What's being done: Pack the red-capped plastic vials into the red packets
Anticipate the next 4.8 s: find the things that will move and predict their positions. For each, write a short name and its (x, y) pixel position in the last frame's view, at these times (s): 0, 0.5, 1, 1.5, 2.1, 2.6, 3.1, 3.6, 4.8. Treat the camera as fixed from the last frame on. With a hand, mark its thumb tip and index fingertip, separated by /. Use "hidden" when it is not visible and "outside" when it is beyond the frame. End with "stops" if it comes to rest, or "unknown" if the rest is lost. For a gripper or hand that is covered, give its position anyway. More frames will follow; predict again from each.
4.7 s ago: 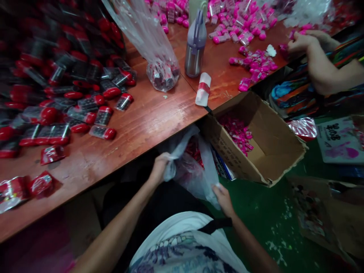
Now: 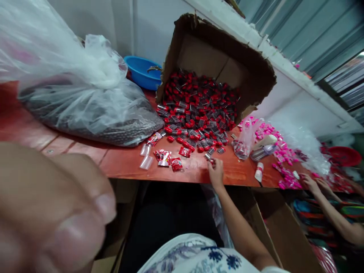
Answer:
red printed packet: (176, 164) (176, 164) (176, 164) (176, 164) (187, 175) (202, 177) (200, 175) (201, 175) (193, 173)
red printed packet: (185, 152) (185, 152) (186, 152) (177, 162) stops
red-capped plastic vial: (210, 159) (208, 157) (208, 157) (208, 157) (208, 157) (208, 157) (208, 157) (208, 157) (203, 170)
right hand: (209, 163)/(209, 159) (219, 171)/(215, 166) (285, 198)/(280, 190) (189, 173)/(186, 174) (194, 177)/(192, 175) (208, 178)/(208, 173) (201, 182)/(202, 180) (201, 181)/(200, 182) (208, 171)/(204, 168)

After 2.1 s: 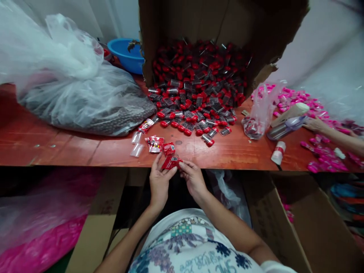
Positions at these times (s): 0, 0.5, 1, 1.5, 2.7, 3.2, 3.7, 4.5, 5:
red printed packet: (171, 162) (189, 163) (184, 161) (186, 162) (179, 159) (177, 157) (181, 155) (182, 155) (188, 158)
red-capped plastic vial: (208, 140) (208, 140) (208, 140) (208, 140) (200, 154) (186, 161) (187, 159) (185, 157) (189, 160)
left hand: (177, 167)/(165, 153) (184, 162)/(185, 161) (182, 161)/(182, 161) (181, 159)/(183, 161) (177, 154)/(175, 155) (178, 153)/(175, 153) (183, 155)/(179, 150) (194, 161)/(186, 154) (196, 163)/(190, 154)
right hand: (181, 164)/(180, 162) (199, 163)/(200, 158) (188, 169)/(191, 166) (188, 168)/(188, 169) (203, 156)/(199, 153) (189, 167)/(186, 161) (190, 168)/(190, 160) (191, 169)/(189, 155) (192, 169)/(192, 158)

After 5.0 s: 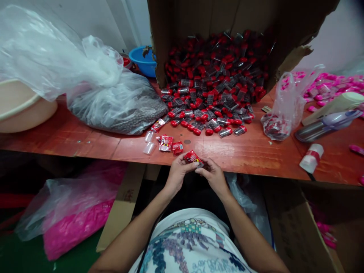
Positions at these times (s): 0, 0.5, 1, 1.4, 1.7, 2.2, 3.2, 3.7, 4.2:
red printed packet: (192, 159) (227, 147) (230, 152) stops
red printed packet: (177, 148) (182, 148) (179, 147) (181, 148) (186, 149) (174, 153) (173, 146) (174, 148) (177, 147)
red-capped plastic vial: (195, 160) (228, 148) (230, 152) stops
red-capped plastic vial: (194, 130) (194, 130) (194, 130) (194, 130) (194, 130) (194, 130) (188, 150) (187, 156) (191, 154)
left hand: (199, 164)/(195, 154) (183, 151)/(179, 145) (183, 149)/(177, 142) (183, 148)/(178, 144) (181, 147)/(179, 146) (175, 145)/(179, 143) (179, 145)/(176, 143) (182, 147)/(178, 142) (187, 153)/(181, 148)
right hand: (197, 170)/(198, 158) (215, 154)/(214, 148) (185, 149)/(185, 138) (191, 147)/(193, 140) (194, 146)/(198, 141) (198, 140)/(190, 136) (186, 154)/(187, 149) (184, 159)/(183, 151) (187, 158)/(189, 152)

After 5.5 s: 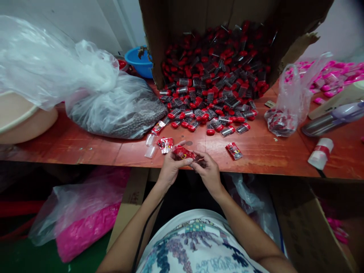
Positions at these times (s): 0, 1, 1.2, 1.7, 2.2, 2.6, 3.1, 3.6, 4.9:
red printed packet: (183, 153) (183, 152) (186, 146) (186, 146) (189, 145) (185, 146) (185, 149) (180, 149) (255, 146)
red-capped plastic vial: (195, 157) (195, 158) (196, 156) (197, 155) (198, 153) (195, 156) (194, 157) (192, 159) (259, 150)
left hand: (192, 159)/(185, 142) (192, 158)/(186, 144) (189, 153)/(187, 146) (193, 155)/(190, 147) (194, 156)/(190, 146) (190, 154)/(189, 147) (192, 157)/(190, 150) (188, 156)/(182, 148) (166, 148)/(163, 142)
right hand: (191, 163)/(193, 153) (191, 162)/(193, 156) (193, 160)/(195, 153) (193, 162)/(197, 151) (195, 159)/(201, 152) (194, 161)/(196, 153) (193, 164)/(198, 152) (192, 166)/(193, 154) (258, 152)/(262, 145)

